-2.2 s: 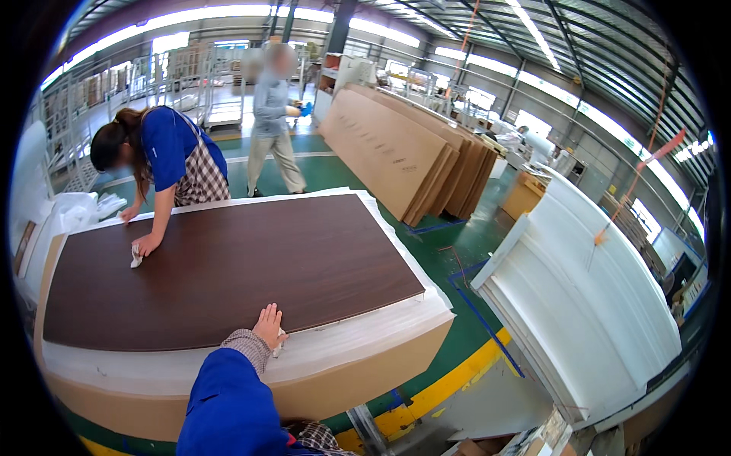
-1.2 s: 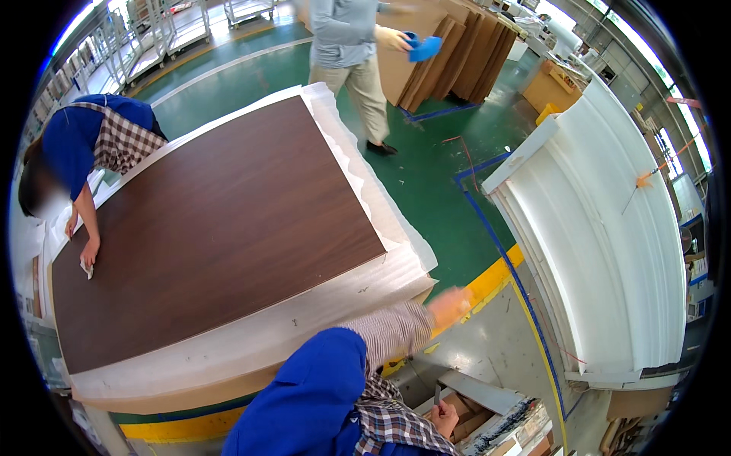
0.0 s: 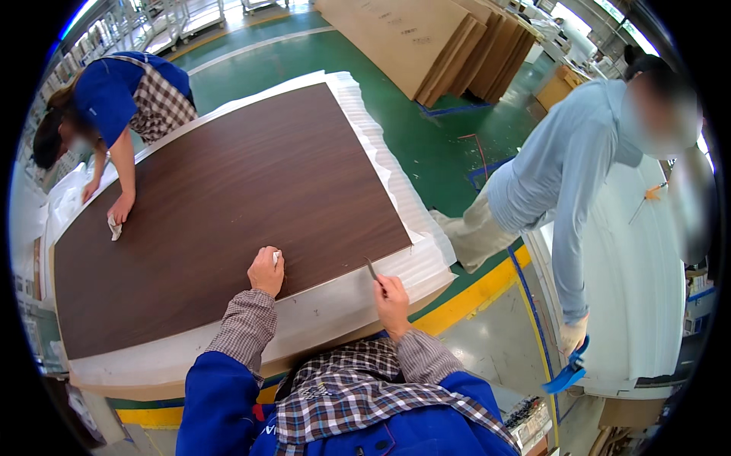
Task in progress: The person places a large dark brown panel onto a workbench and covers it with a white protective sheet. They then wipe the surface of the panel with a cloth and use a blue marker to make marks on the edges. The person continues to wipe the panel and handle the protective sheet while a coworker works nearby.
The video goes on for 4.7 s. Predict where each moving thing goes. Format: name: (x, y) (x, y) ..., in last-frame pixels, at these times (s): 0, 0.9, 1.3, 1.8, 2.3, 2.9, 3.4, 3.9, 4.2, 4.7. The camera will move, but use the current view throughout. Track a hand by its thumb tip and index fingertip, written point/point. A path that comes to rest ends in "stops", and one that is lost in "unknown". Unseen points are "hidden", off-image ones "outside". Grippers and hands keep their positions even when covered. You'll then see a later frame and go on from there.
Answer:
white wiping cloth: (276, 258) (272, 264) (270, 267) (270, 265) (367, 262) hidden hidden hidden hidden hidden
thin metal scraper blade: (372, 271) (365, 265) (362, 263) (421, 272) (472, 279) (495, 290) (459, 306) (298, 368) (218, 382) (209, 449)
right hand: (377, 284)/(378, 277) (386, 262)/(387, 258) (377, 269)/(376, 264) (403, 255)/(405, 254) (471, 290)/(474, 289) (492, 302)/(494, 299) (458, 314)/(460, 310) (296, 334)/(296, 326) (233, 385)/(233, 379) (204, 451)/(198, 447)

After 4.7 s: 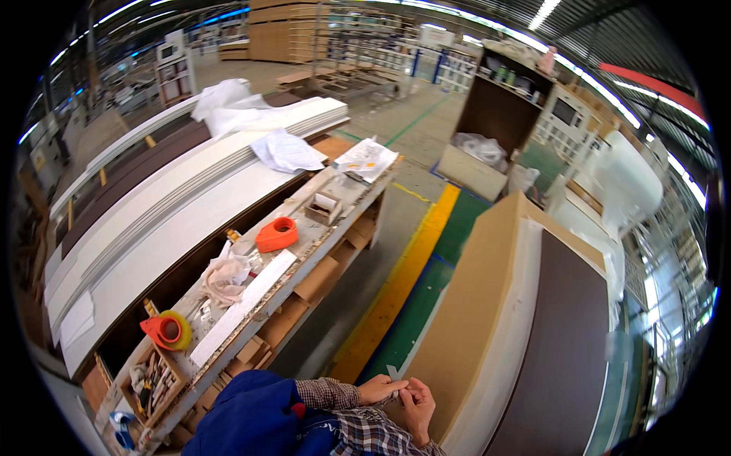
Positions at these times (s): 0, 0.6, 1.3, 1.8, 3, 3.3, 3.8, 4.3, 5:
white wiping cloth: hidden (225, 266) hidden hidden hidden hidden hidden hidden (232, 286)
thin metal scraper blade: (399, 390) (220, 260) hidden hidden hidden hidden hidden hidden hidden
blue marker pen: hidden hidden hidden hidden (529, 98) (531, 102) (521, 106) (494, 145) (468, 194)
left hand: (406, 380)/(404, 394) (250, 288)/(239, 283) (421, 216)/(413, 224) (455, 177)/(448, 182) (525, 103)/(526, 100) (527, 104)/(529, 102) (521, 111)/(523, 108) (490, 144)/(496, 146) (466, 196)/(464, 202)
right hand: (404, 389)/(410, 380) (388, 320)/(392, 314) (435, 247)/(435, 249) (474, 192)/(474, 194) (517, 172)/(516, 176) (500, 169)/(499, 172) (500, 164)/(502, 168) (494, 155)/(497, 159) (478, 201)/(474, 200)

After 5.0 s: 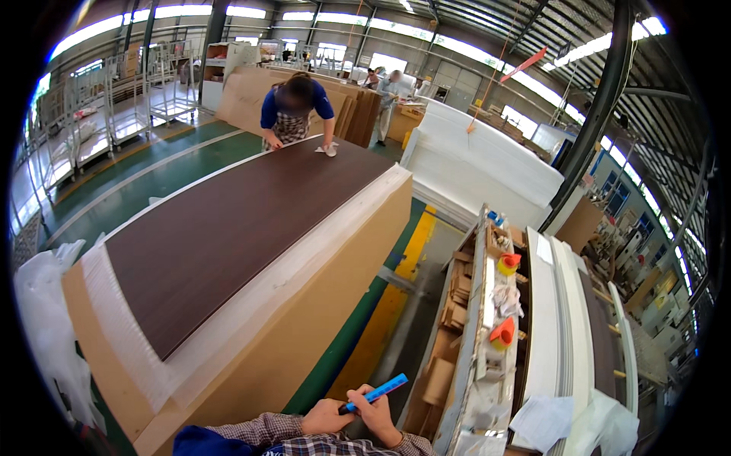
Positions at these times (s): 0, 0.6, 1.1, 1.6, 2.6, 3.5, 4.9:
blue marker pen: (378, 392) (417, 273) (421, 216) (420, 180) (409, 170) (406, 169) (390, 179)
black marker cap: (345, 409) (397, 293) (410, 233) (399, 197) (351, 179) stops
left hand: (358, 416)/(349, 418) (402, 304)/(396, 309) (416, 240)/(409, 240) (403, 199)/(399, 200) (351, 178)/(349, 180) stops
right hand: (350, 393)/(352, 401) (397, 279)/(400, 288) (407, 226)/(411, 230) (415, 184)/(416, 188) (401, 171)/(401, 173) (397, 171)/(398, 172) (380, 182)/(382, 183)

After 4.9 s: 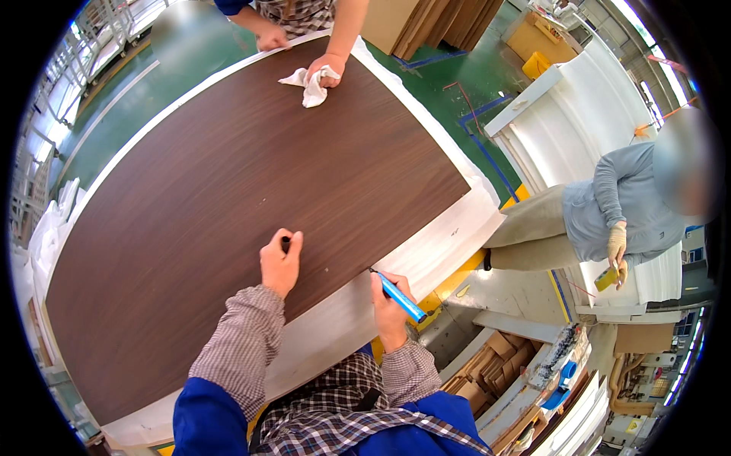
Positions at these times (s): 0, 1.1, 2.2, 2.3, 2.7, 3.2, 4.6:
blue marker pen: (399, 296) (221, 400) (136, 432) (131, 433) (119, 435) (113, 437) hidden
black marker cap: (286, 243) (120, 364) (89, 390) (88, 391) (88, 393) (84, 396) hidden
left hand: (297, 235)/(289, 245) (118, 358)/(120, 363) (89, 387)/(89, 389) stops
right hand: (375, 276)/(383, 275) (213, 374)/(222, 372) (133, 412)/(139, 413) (128, 414)/(134, 416) (118, 420)/(122, 422) (111, 424)/(115, 426) unknown

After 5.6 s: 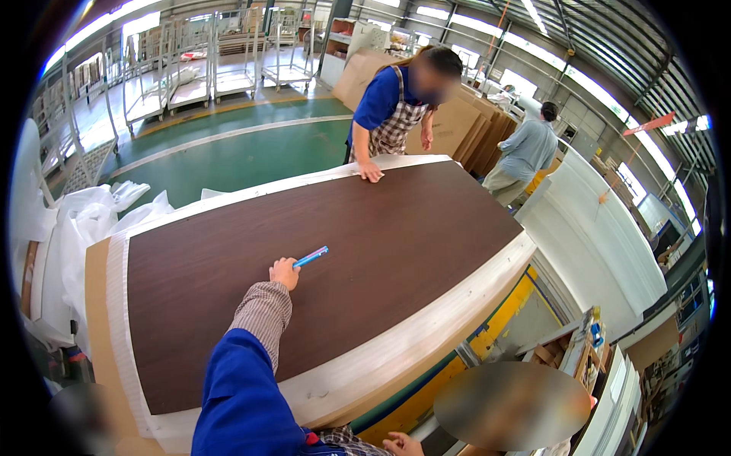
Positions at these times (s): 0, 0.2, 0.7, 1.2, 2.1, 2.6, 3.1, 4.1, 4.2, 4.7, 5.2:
white wiping cloth: hidden hidden hidden outside outside (548, 455) (547, 396) (471, 263) (479, 256) (528, 239) (467, 247)
blue marker pen: (310, 258) (310, 245) (314, 227) hidden hidden (305, 232) stops
left hand: (299, 269)/(295, 264) (297, 255)/(294, 248) (302, 241)/(294, 229) unknown
right hand: (385, 441)/(390, 433) (396, 435)/(401, 429) (404, 418)/(408, 415) outside outside outside (559, 395)/(555, 394) (467, 283)/(460, 272) (479, 273)/(472, 264) (529, 240)/(530, 236) (460, 280)/(454, 266)

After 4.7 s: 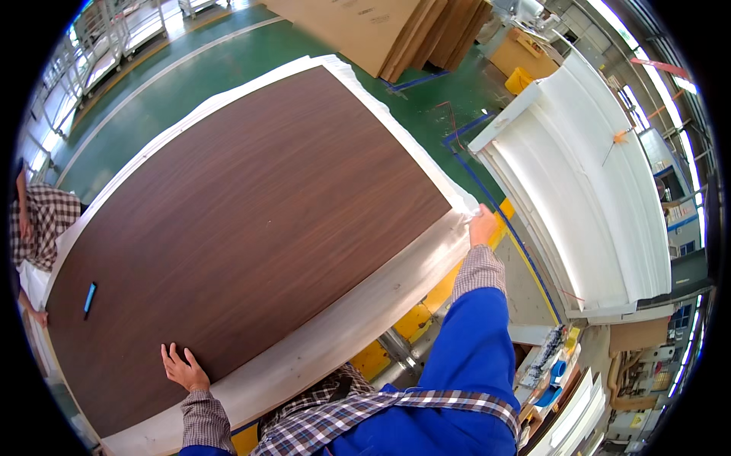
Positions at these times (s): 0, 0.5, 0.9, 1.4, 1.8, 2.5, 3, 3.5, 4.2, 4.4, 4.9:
white wiping cloth: (473, 213) (267, 292) (230, 338) (265, 332) (147, 412) (144, 409) (109, 426) (97, 402) (99, 424) (102, 429) (129, 396)
left hand: (184, 351)/(171, 346) (191, 347)/(177, 342) (252, 334)/(229, 318) (273, 328)/(256, 300) (163, 405)/(138, 387) (152, 391)/(137, 380) (104, 413)/(97, 410) (100, 385)/(92, 382) (98, 410)/(94, 411) (101, 418)/(99, 421) (149, 395)/(136, 377)
right hand: (475, 216)/(479, 205) (265, 342)/(251, 320) (260, 337)/(255, 338) (289, 311)/(288, 299) (174, 355)/(170, 335) (168, 355)/(163, 332) (165, 361)/(167, 339) (158, 369)/(159, 348) (156, 376)/(150, 357) (157, 375)/(152, 357) (153, 381)/(149, 362)

